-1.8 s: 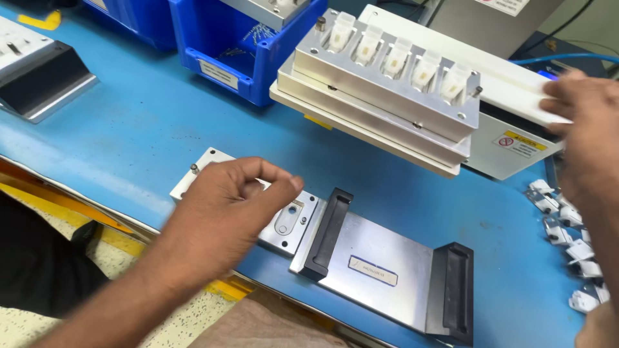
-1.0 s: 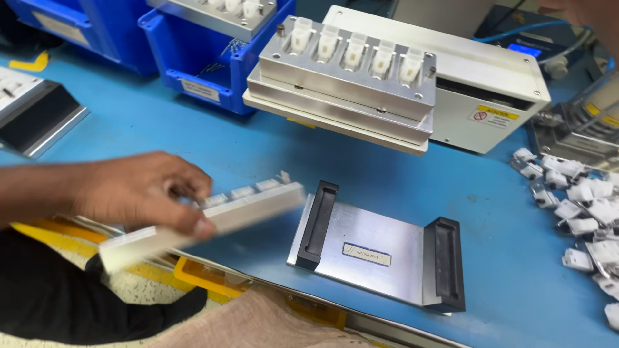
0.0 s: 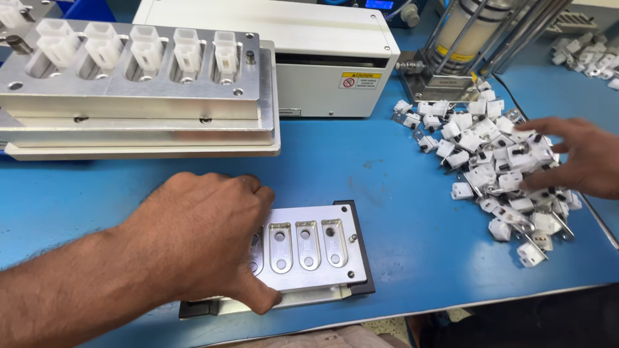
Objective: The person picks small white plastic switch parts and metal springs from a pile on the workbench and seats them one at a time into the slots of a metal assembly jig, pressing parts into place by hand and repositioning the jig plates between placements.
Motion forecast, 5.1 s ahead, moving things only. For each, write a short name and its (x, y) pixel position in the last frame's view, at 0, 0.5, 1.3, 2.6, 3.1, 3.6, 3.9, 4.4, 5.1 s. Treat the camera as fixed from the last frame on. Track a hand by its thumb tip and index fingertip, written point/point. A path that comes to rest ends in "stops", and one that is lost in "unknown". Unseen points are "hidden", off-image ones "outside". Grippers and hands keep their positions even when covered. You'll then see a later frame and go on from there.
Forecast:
white plastic switch part: hidden hidden hidden (280, 266) (343, 220) (312, 226) (322, 222) (314, 228) (314, 228)
white plastic switch part: hidden hidden hidden (307, 297) (305, 292) (277, 277) (260, 267) (230, 251) (282, 233)
white plastic switch part: hidden hidden hidden (273, 324) (283, 321) (275, 303) (293, 309) (198, 300) (194, 281)
left hand: (265, 301)/(242, 226) (466, 152)/(448, 173) (366, 110)/(409, 111) (284, 227)/(317, 255) (293, 218)/(326, 246) (283, 225)/(298, 223) (296, 234)/(308, 225) (164, 203)/(244, 208) (176, 234)/(191, 225)
right hand: (519, 193)/(518, 138) (488, 181)/(489, 148) (422, 134)/(405, 115) (351, 249)/(340, 191) (363, 234)/(350, 203) (340, 228)/(335, 212) (337, 228)/(342, 213) (319, 235)/(319, 199) (287, 251)/(288, 215)

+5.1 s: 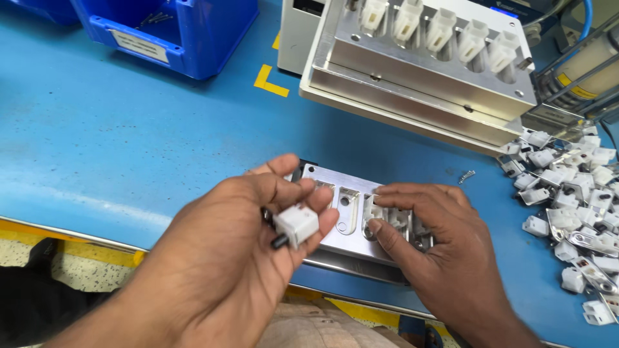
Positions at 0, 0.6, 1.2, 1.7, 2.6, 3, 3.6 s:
five-slot metal jig plate: (368, 217) (368, 217) (368, 217) (368, 217) (368, 217) (368, 217) (447, 216)
five-slot metal jig plate: (435, 53) (435, 53) (435, 53) (435, 53) (435, 53) (435, 53) (322, 27)
white plastic switch part: (399, 215) (399, 215) (399, 215) (399, 215) (399, 215) (399, 215) (477, 227)
white plastic switch part: (375, 210) hidden hidden (374, 211) (374, 211) (374, 211) (458, 208)
white plastic switch part: (296, 224) (323, 212) (348, 200) (351, 201) (350, 203) (350, 203) (436, 190)
white plastic switch part: (456, 262) (456, 262) (456, 262) (456, 262) (330, 196) (323, 197) (410, 170)
left hand: (284, 179)/(289, 176) (437, 320)/(454, 214) (341, 223)/(321, 163) (356, 230)/(351, 191) (292, 259)/(274, 211) (293, 224)/(281, 180) (335, 81)/(293, 11)
right hand: (372, 228)/(382, 195) (398, 218)/(392, 181) (351, 191)/(354, 179) (466, 288)/(450, 247) (322, 216)/(332, 182) (338, 239)/(370, 167) (419, 269)/(443, 171)

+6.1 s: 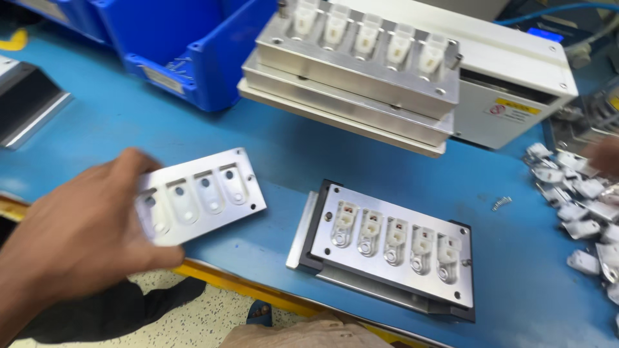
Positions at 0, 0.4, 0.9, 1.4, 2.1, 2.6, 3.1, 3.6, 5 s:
five-slot metal jig plate: (182, 201) (475, 276) (518, 285) (523, 295) stops
white plastic switch part: hidden hidden hidden hidden hidden (602, 298) (571, 295) stops
white plastic switch part: hidden hidden hidden hidden hidden (520, 259) (480, 266) hidden hidden
left hand: (168, 262)/(138, 181) outside/(443, 197) (353, 293)/(393, 218) (452, 331)/(494, 258) (615, 286)/(576, 277) (540, 290)/(532, 259) (494, 297)/(485, 256) (600, 297)/(599, 265) (548, 232)/(519, 223)
right hand: (571, 191)/(581, 158) (485, 333)/(502, 214) (479, 335)/(505, 246) (607, 265)/outside (576, 294)/(584, 270) (576, 301)/(575, 289) (607, 296)/outside outside (514, 285)/(532, 282)

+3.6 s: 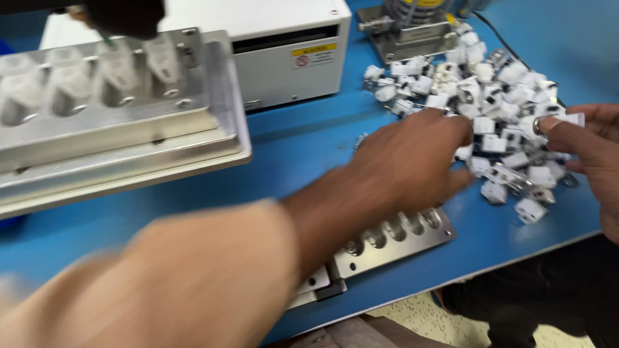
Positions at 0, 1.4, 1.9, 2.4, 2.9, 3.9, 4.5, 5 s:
five-slot metal jig plate: (389, 235) (389, 235) (389, 235) (389, 235) (389, 235) (390, 223) (390, 222) (433, 197)
white plastic switch part: hidden hidden hidden hidden (347, 219) (349, 216) (346, 217) (400, 183)
white plastic switch part: (561, 123) hidden hidden (408, 207) (408, 205) (409, 202) (410, 203) (461, 195)
white plastic switch part: hidden (404, 200) (388, 211) (388, 211) (390, 209) (391, 206) (391, 207) (442, 190)
white plastic switch part: hidden hidden hidden hidden (378, 200) (372, 211) (366, 212) (422, 185)
left hand: (457, 181)/(451, 149) (373, 162)/(360, 160) (373, 165)/(368, 176) (369, 168)/(368, 178) (315, 183)/(319, 195) (309, 230)/(311, 230) (313, 240)/(305, 234) (212, 120)/(157, 1)
right hand: (541, 129)/(565, 122) (399, 208)/(415, 193) (411, 203)/(425, 179) (500, 142)/(510, 126) (380, 212)/(389, 195) (384, 271)/(379, 175) (385, 269)/(376, 178) (438, 246)/(430, 163)

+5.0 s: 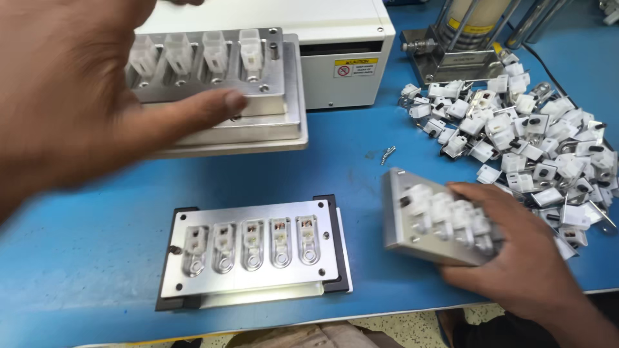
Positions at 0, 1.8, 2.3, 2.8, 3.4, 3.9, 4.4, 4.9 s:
five-slot metal jig plate: (179, 72) (113, 266) (130, 236) (99, 252) stops
five-slot metal jig plate: (450, 220) (124, 75) stops
white plastic switch part: (251, 51) (124, 239) (157, 214) (132, 233) stops
white plastic switch part: (216, 53) hidden (135, 221) (110, 237) stops
white plastic switch part: (418, 200) (50, 54) stops
white plastic switch part: (479, 222) (158, 50) stops
white plastic switch part: (460, 215) (123, 53) stops
white plastic switch part: (440, 207) (91, 54) stops
bunch of small metal springs: hidden hidden hidden hidden hidden (73, 69) (111, 191) (305, 200)
left hand: (252, 110)/(225, 5) (125, 312)/(104, 226) (144, 272)/(143, 195) outside (58, 138)/(53, 150) (66, 80)/(66, 90) (107, 218)/(144, 187) (313, 218)/(291, 204)
right hand: (448, 271)/(453, 188) (312, 25)/(318, 18) unknown

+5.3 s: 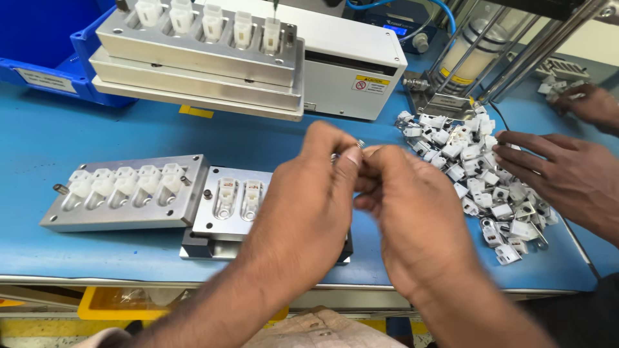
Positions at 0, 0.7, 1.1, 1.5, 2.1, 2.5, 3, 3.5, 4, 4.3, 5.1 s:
bunch of small metal springs: (339, 156) (274, 187) (278, 198) (281, 219) (268, 213) (257, 209) (259, 206) (274, 202) (240, 165) (228, 163) (259, 172)
small metal spring: (346, 174) (338, 192) hidden hidden hidden hidden hidden hidden hidden hidden hidden
small metal spring: hidden hidden (302, 185) (324, 184) (317, 185) hidden hidden hidden hidden hidden hidden
small metal spring: hidden hidden hidden hidden hidden (276, 196) (276, 191) (288, 193) (300, 170) (294, 181) hidden
left hand: (359, 145)/(351, 147) (283, 173)/(290, 188) (298, 195)/(312, 200) (297, 188)/(307, 210) (269, 204)/(274, 219) (274, 205)/(284, 225) (273, 201)/(285, 223) (282, 203)/(288, 213) (240, 165)/(254, 195) (223, 166)/(235, 202) (249, 169)/(276, 216)
right hand: (373, 149)/(355, 160) (342, 191)/(350, 189) (332, 192)/(332, 175) (340, 177)/(340, 167) (323, 191)/(326, 181) (325, 187)/(325, 163) (308, 208)/(319, 166) (312, 194)/(314, 186) (310, 171)/(315, 162) (301, 185)/(305, 178) (306, 178)/(298, 167)

